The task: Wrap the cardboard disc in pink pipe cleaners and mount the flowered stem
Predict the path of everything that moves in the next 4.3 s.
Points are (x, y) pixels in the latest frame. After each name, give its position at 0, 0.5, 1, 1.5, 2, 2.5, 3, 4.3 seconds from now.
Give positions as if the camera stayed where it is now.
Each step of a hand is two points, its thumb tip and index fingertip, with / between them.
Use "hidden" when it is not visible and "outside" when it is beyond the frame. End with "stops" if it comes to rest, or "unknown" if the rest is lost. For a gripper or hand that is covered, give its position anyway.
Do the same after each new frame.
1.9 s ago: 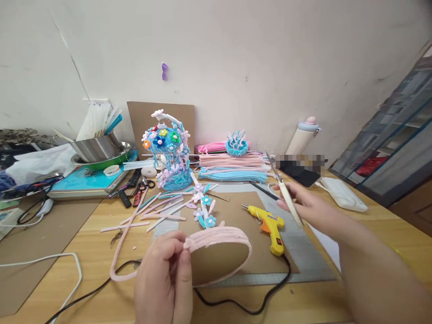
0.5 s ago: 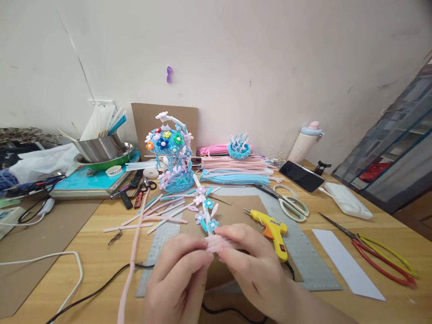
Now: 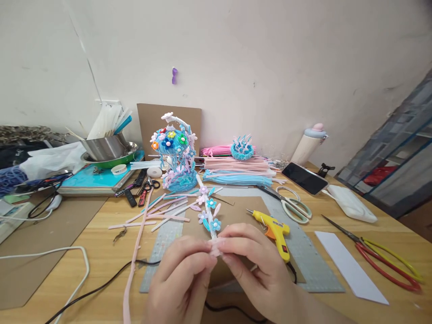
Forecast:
pink-wrapped disc with flowered stem: (216, 265) (212, 267) (212, 267) (213, 268) (224, 264) (224, 264) (226, 264) (217, 274)
long pink pipe cleaner: (136, 252) (137, 238) (123, 238) (120, 217) (105, 251) stops
left hand: (204, 262)/(217, 267) (138, 233)/(132, 237) (121, 243)/(119, 253) (169, 191)/(170, 194) (217, 262)/(224, 246) (217, 258)/(226, 245) (216, 256)/(226, 244) (194, 269)/(203, 265)
right hand: (229, 255)/(217, 251) (236, 251)/(225, 251) (235, 252)/(225, 250) (235, 252)/(226, 253) (231, 246)/(225, 248) (225, 243)/(222, 246) (224, 242)/(223, 250) (229, 261)/(215, 247)

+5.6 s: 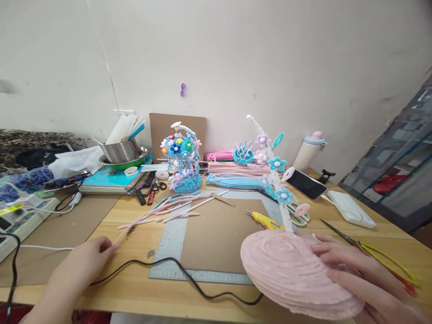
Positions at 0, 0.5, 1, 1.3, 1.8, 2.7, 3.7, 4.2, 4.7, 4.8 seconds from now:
pink-wrapped disc with flowered stem: (297, 273) (277, 274) (242, 274) (225, 274) (222, 240) (231, 252) (231, 266) (232, 266) (233, 272) (234, 274)
long pink pipe cleaner: (116, 241) (119, 196) (133, 176) (129, 178) stops
left hand: (117, 241)/(110, 254) (124, 182)/(126, 185) (150, 205)/(141, 199) (201, 251)/(213, 248) (204, 232)/(201, 219) (214, 270)/(236, 257) (223, 272)/(235, 262) (223, 275)/(235, 264) (225, 282)/(233, 273) (223, 285)/(233, 276)
right hand: (337, 280)/(321, 277) (315, 277)/(301, 275) (276, 277)/(265, 278) (259, 276)/(249, 287) (244, 237)/(239, 223) (285, 236)/(273, 227) (251, 280)/(238, 271) (247, 284)/(238, 275) (248, 303)/(240, 261) (242, 301)/(240, 253)

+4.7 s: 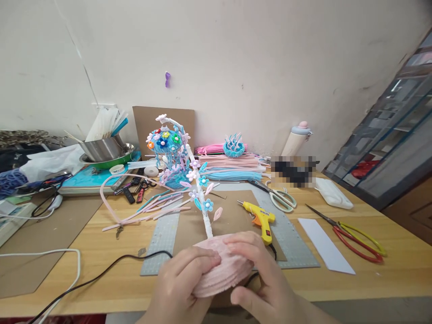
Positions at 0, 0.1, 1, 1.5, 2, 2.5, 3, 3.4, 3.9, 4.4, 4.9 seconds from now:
pink-wrapped disc with flowered stem: (221, 263) (223, 264) (216, 254) (214, 228) (216, 229) (194, 224) (174, 226) (173, 225) (213, 223) stops
yellow hot glue gun: (261, 218) (261, 218) (261, 218) (261, 218) (261, 218) (264, 212) stops
left hand: (214, 273)/(221, 263) (213, 275)/(222, 266) (190, 258)/(207, 247) (178, 239)/(198, 221) (216, 206)/(213, 196) (195, 193)/(194, 198) (177, 191)/(176, 196) (176, 192)/(176, 196) (214, 198)/(212, 192) (200, 220)/(205, 216) (213, 244)/(218, 240)
right hand: (235, 291)/(227, 252) (230, 289)/(228, 244) (241, 257)/(220, 251) (242, 240)/(215, 224) (260, 238)/(249, 214) (267, 232)/(261, 229) (218, 258)/(210, 228) (222, 236)/(223, 215) (227, 218)/(221, 204) (245, 218)/(240, 222) (233, 231)/(231, 256)

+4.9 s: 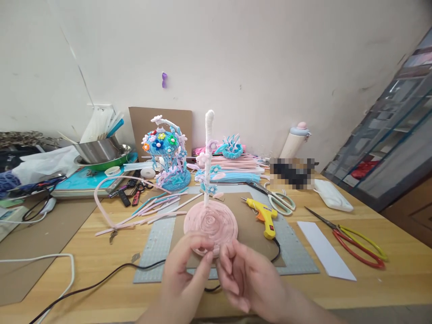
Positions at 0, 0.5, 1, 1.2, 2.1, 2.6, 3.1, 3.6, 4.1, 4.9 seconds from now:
left hand: (207, 252)/(212, 248) (224, 282)/(222, 269) (223, 306)/(222, 311) outside outside (231, 318)/(222, 323) (215, 278)/(211, 292) (210, 259)/(208, 258) (243, 266)/(257, 236) (243, 301)/outside
right hand: (228, 238)/(225, 265) (220, 270)/(217, 288) (216, 291)/(230, 305) (213, 313)/(231, 313) outside/(235, 320) (226, 310)/(229, 307) (223, 256)/(223, 283) (277, 246)/(282, 274) (341, 258)/(347, 284) (250, 253)/(247, 268)

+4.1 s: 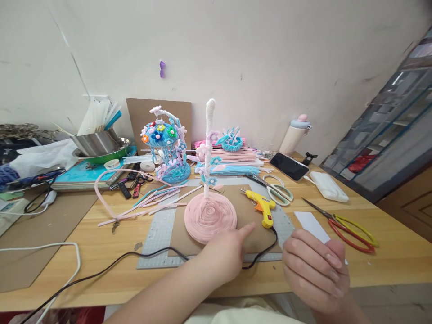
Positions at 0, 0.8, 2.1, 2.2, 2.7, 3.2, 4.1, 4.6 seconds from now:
pink-wrapped disc with flowered stem: (210, 217) (210, 217) (210, 217) (210, 217) (211, 218) (211, 218) (229, 256) (233, 245)
left hand: (242, 251)/(256, 225) (242, 281)/(256, 303) (211, 201)/(207, 190) (211, 201)/(207, 192) (209, 200)/(207, 194) (211, 198)/(208, 193) (218, 210)/(217, 216) (215, 272)/(223, 242)
right hand: (336, 240)/(340, 263) (249, 238)/(246, 252) (290, 257)/(287, 261) (281, 251)/(278, 253) (308, 278)/(309, 291) unknown

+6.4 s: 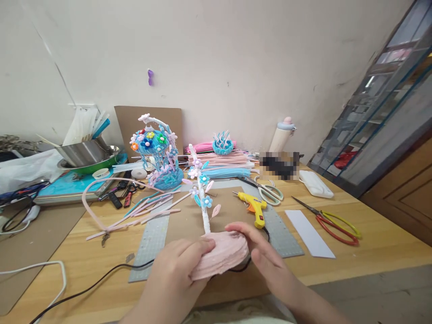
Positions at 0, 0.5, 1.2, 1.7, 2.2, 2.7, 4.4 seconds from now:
pink-wrapped disc with flowered stem: (216, 254) (209, 258) (209, 257) (208, 256) (210, 256) (209, 255) (228, 236)
left hand: (203, 261)/(215, 246) (217, 278)/(208, 253) (209, 268)/(205, 250) (210, 267)/(206, 248) (206, 268)/(205, 248) (207, 268)/(205, 249) (220, 249)/(234, 236)
right hand: (247, 251)/(230, 229) (235, 250)/(222, 251) (263, 217)/(259, 229) (233, 257)/(230, 261) (307, 209)/(305, 221) unknown

